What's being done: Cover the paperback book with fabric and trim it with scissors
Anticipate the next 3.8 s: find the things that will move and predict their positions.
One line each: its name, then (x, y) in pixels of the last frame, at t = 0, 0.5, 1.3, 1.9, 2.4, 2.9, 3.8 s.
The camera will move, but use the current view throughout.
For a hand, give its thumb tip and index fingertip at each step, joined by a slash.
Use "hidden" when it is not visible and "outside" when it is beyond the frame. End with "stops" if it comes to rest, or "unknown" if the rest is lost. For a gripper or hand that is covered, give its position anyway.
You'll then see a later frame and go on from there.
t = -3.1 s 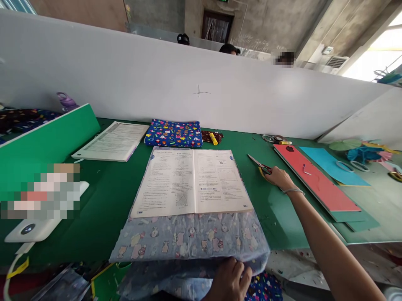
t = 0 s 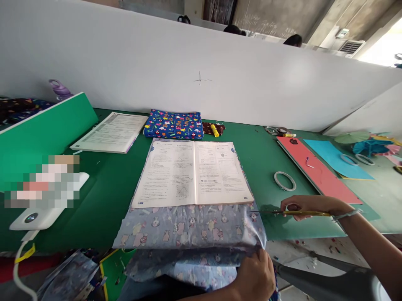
scissors with yellow and red handles: (288, 212) (288, 212) (283, 210) (282, 210) (282, 211) (282, 211) (277, 210)
left hand: (273, 268)/(265, 253) (274, 268)/(266, 252) (273, 266)/(267, 254) (265, 234)/(269, 241) (268, 236)/(270, 241) (268, 238)/(270, 241) (270, 241)/(271, 243)
right hand: (296, 218)/(288, 218) (294, 219)/(291, 218) (289, 219)/(287, 216) (295, 222)/(288, 213) (291, 221)/(286, 215) (286, 218)/(285, 214) (281, 219)/(280, 214)

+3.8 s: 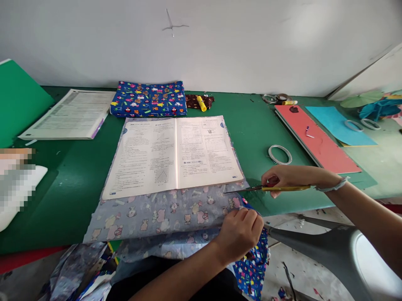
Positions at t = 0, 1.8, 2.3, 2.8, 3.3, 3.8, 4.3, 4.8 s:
scissors with yellow and red handles: (266, 188) hidden (256, 187) (251, 189) (248, 188) (244, 190) (239, 190) (236, 189)
left hand: (255, 221)/(257, 223) (261, 226)/(261, 229) (261, 226)/(262, 229) (260, 227)/(262, 229) (262, 230)/(262, 230) (263, 232)/(263, 231) (263, 234)/(265, 232) (262, 235)/(264, 234)

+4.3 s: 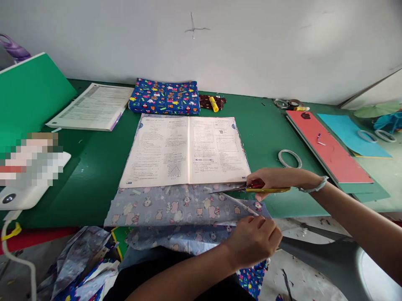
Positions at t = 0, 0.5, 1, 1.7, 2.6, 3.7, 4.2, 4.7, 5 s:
scissors with yellow and red handles: (249, 189) (246, 187) (243, 190) (237, 190) (228, 190) (216, 190) (215, 189) (212, 190) (211, 191)
left hand: (272, 232)/(273, 231) (271, 233)/(272, 233) (272, 235)/(273, 234) (273, 238)/(274, 236) (274, 241)/(274, 239) (274, 246)/(275, 243) (272, 244)/(274, 242) (275, 247)/(275, 244) (274, 248)/(275, 245)
right hand: (255, 199)/(255, 194) (251, 196)/(255, 192) (248, 202)/(252, 194) (240, 205)/(247, 194) (228, 203)/(241, 189) (217, 206)/(228, 192) (217, 202)/(229, 190) unknown

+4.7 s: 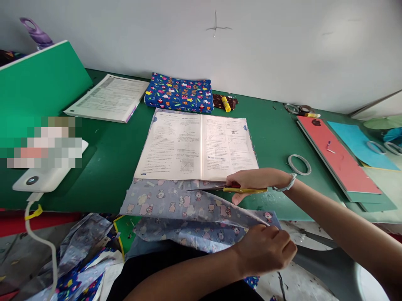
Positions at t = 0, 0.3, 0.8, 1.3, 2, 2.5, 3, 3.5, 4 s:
scissors with yellow and red handles: (226, 187) (225, 187) (220, 189) (213, 190) (203, 191) (199, 193) (193, 189) (186, 192) (178, 193)
blue cartoon-print fabric sheet: (197, 204) (197, 204) (197, 205) (197, 207) (195, 208) (195, 210) (194, 211) (194, 214) (193, 216)
left hand: (286, 246)/(285, 244) (285, 247)/(285, 244) (284, 247)/(284, 245) (287, 249)/(285, 247) (286, 252)/(285, 250) (285, 252)/(284, 251) (286, 253)/(284, 253) (285, 254)/(284, 252) (288, 256)/(284, 255)

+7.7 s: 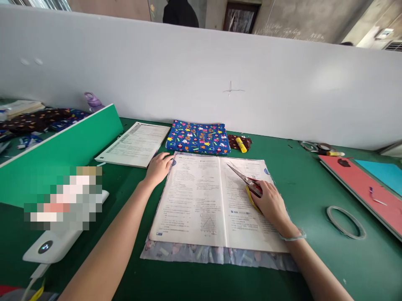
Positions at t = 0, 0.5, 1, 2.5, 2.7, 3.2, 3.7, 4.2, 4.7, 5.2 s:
scissors with yellow and red handles: (249, 183) (254, 183) (262, 184) (303, 197) stops
left hand: (170, 160)/(174, 157) (172, 160)/(175, 155) (175, 164)/(177, 155) (184, 167)/(185, 160) (180, 165)/(182, 156) (171, 164)/(178, 155) (170, 164)/(176, 155) (172, 163)/(177, 156) (180, 167)/(180, 158) (180, 167)/(179, 160)
right hand: (248, 189)/(253, 185) (255, 189)/(259, 183) (263, 189)/(264, 182) (286, 188)/(276, 177) (265, 188)/(256, 177) (174, 242)/(169, 212) (173, 245)/(167, 213) (209, 184)/(210, 174) (264, 164)/(262, 159) (265, 168)/(265, 163)

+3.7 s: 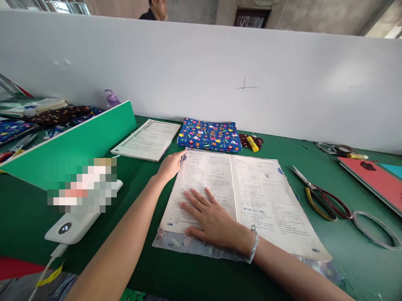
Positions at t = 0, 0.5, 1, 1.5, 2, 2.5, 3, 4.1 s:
left hand: (181, 158)/(187, 150) (183, 157)/(188, 151) (190, 161)/(191, 153) (190, 162)/(189, 155) (190, 162)/(189, 155) (190, 162)/(189, 154) (193, 169)/(190, 156) (175, 176)/(171, 171)
right hand: (185, 235)/(179, 204) (221, 179)/(221, 169) (278, 162)/(276, 157) (279, 167)/(278, 162) (278, 167)/(278, 163) (287, 172)/(285, 162) (286, 181)/(282, 171) (275, 257)/(264, 227)

